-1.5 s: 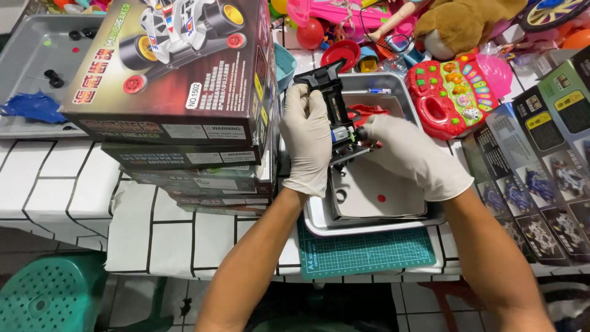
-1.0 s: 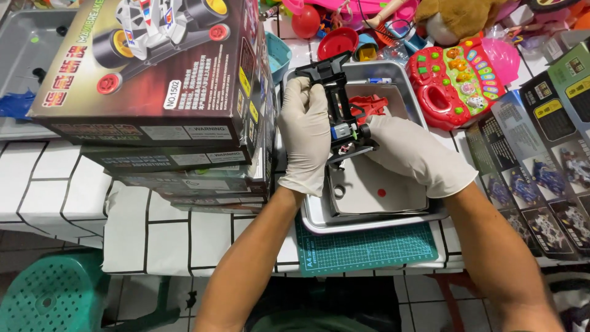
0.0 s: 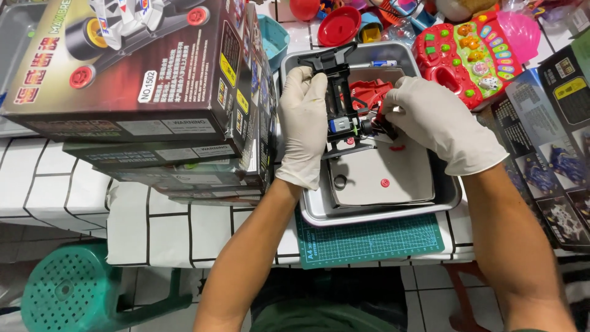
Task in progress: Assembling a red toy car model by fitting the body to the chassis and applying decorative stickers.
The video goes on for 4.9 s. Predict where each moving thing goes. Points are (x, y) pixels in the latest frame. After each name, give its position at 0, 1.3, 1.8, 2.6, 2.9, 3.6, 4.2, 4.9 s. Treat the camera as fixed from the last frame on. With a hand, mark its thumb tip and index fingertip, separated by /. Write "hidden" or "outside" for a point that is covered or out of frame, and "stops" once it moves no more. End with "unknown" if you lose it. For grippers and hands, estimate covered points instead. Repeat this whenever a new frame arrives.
black toy car chassis: (338, 100) (347, 107) (357, 120) (356, 122) (360, 123) (360, 117) (367, 116) (369, 119)
left hand: (321, 81)/(319, 76) (334, 81)/(331, 84) (347, 93)/(338, 105) (351, 99)/(346, 98) (355, 100)/(350, 101) (350, 95)/(348, 95) (359, 96)/(358, 90) (363, 98)/(360, 92)
right hand: (392, 117)/(388, 110) (378, 103)/(375, 98) (386, 76)/(381, 75) (368, 93)/(363, 89) (371, 94)/(366, 93) (386, 85)/(383, 82) (368, 96)/(383, 47) (362, 94)/(367, 58)

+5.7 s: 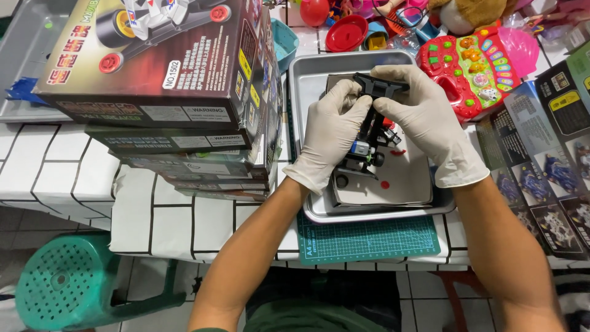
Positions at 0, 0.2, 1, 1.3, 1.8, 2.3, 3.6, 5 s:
black toy car chassis: (371, 123) (369, 122) (366, 123) (367, 122) (369, 121) (351, 96) (347, 96) (357, 112)
small black plastic cover: hidden hidden hidden hidden hidden hidden (398, 108) (375, 86)
left hand: (365, 99)/(363, 94) (365, 98)/(363, 94) (363, 99)/(359, 95) (365, 100)/(360, 98) (370, 97)/(366, 94) (343, 94)/(338, 75) (346, 95)/(330, 72) (354, 94)/(357, 89)
right hand: (370, 100)/(377, 66) (371, 101)/(376, 68) (362, 104)/(365, 68) (368, 102)/(371, 69) (382, 89)/(381, 71) (394, 119)/(396, 106) (422, 116)/(406, 108) (380, 93)/(379, 61)

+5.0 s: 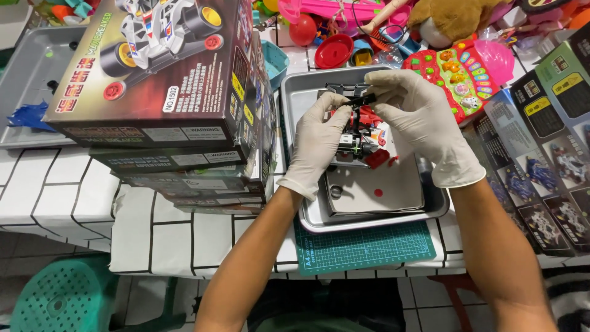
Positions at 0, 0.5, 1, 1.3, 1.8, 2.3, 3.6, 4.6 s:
small black plastic cover: (365, 100) (381, 90) (384, 109) (386, 101) (383, 91) (362, 108) (351, 101) (345, 101)
left hand: (347, 108)/(348, 103) (346, 114)/(355, 93) (335, 113)/(317, 57) (333, 113)/(301, 75) (341, 105)/(334, 109) (343, 115)/(345, 109) (338, 112)/(340, 103) (341, 116)/(343, 103)
right hand: (370, 106)/(368, 77) (376, 97)/(384, 79) (382, 116)/(384, 104) (379, 110)/(391, 97) (368, 98)/(375, 77) (349, 113)/(349, 95) (360, 107)/(365, 102) (361, 109)/(352, 103)

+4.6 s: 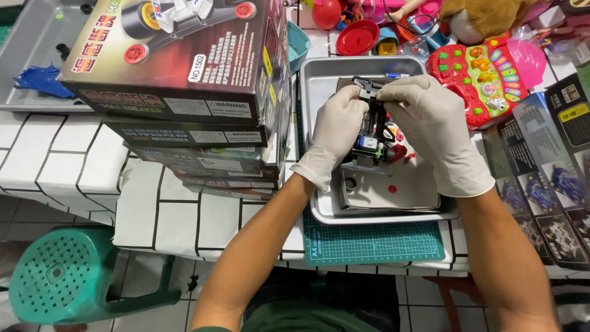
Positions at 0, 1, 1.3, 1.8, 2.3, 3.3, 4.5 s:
left hand: (363, 106)/(366, 92) (365, 94)/(365, 101) (364, 95)/(355, 109) (363, 100)/(367, 103) stops
right hand: (387, 100)/(380, 92) (390, 102)/(386, 89) (390, 101)/(384, 89) (388, 102)/(388, 87) (385, 103)/(405, 92) (384, 101)/(405, 94) (386, 103)/(403, 80)

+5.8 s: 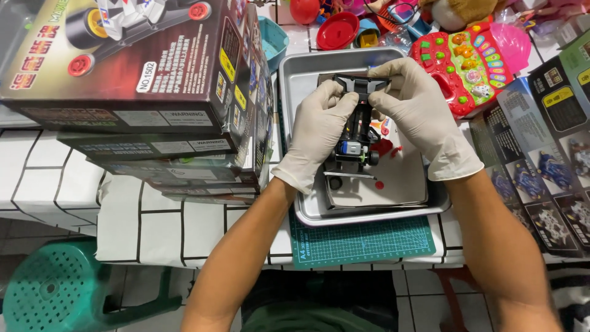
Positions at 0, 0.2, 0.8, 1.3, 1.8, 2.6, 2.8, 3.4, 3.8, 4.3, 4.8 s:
black toy car chassis: (356, 124) (354, 125) (337, 108) (334, 105) (336, 107) (351, 111) (354, 105) (359, 109) (360, 108) (362, 108) (366, 109)
thin metal axle: hidden hidden hidden hidden (364, 82) (371, 83) (379, 77) (384, 77) (385, 78) (381, 83) hidden
left hand: (355, 95)/(345, 105) (356, 97)/(344, 105) (323, 85)/(322, 86) (319, 84)/(320, 84) (318, 79)/(321, 84) (345, 88)/(340, 86) (346, 86)/(339, 85) (353, 93)/(351, 89) (355, 94)/(350, 82) (357, 93)/(356, 78) (360, 95)/(358, 83)
right hand: (366, 98)/(374, 76) (365, 97)/(373, 78) (372, 123)/(375, 122) (379, 130)/(382, 112) (382, 94)/(372, 81) (377, 83)/(384, 75) (397, 74)/(401, 55) (389, 81)/(405, 64) (393, 81)/(408, 69) (391, 83)/(402, 71) (390, 83)/(392, 80)

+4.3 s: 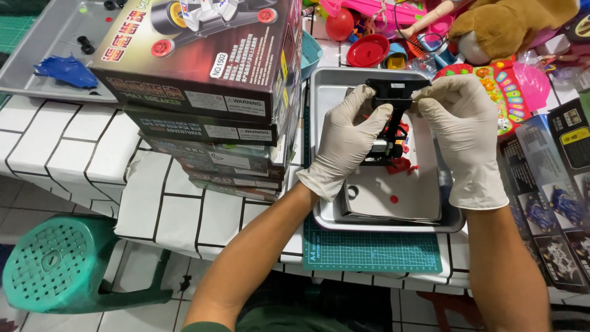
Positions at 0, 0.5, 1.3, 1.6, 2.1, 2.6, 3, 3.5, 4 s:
black toy car chassis: (391, 121) (393, 123) (387, 120) (371, 110) (370, 108) (365, 103) (359, 101) (355, 98) (361, 99)
red toy car body: (402, 128) (402, 128) (402, 128) (402, 128) (402, 128) (402, 128) (402, 128) (381, 124) (394, 130)
left hand: (388, 106)/(389, 93) (392, 109)/(391, 97) (384, 99)/(367, 94) (365, 89)/(348, 87) (364, 92)/(348, 90) (357, 87)/(341, 85) (352, 86)/(336, 86) (345, 83)/(329, 83) (350, 85)/(333, 83)
right hand: (420, 102)/(433, 92) (418, 102)/(420, 100) (412, 99)/(413, 97) (393, 140)/(393, 131) (408, 144)/(395, 141) (377, 157)/(378, 150) (388, 175)/(388, 180) (395, 138)/(394, 130) (404, 129)/(399, 120)

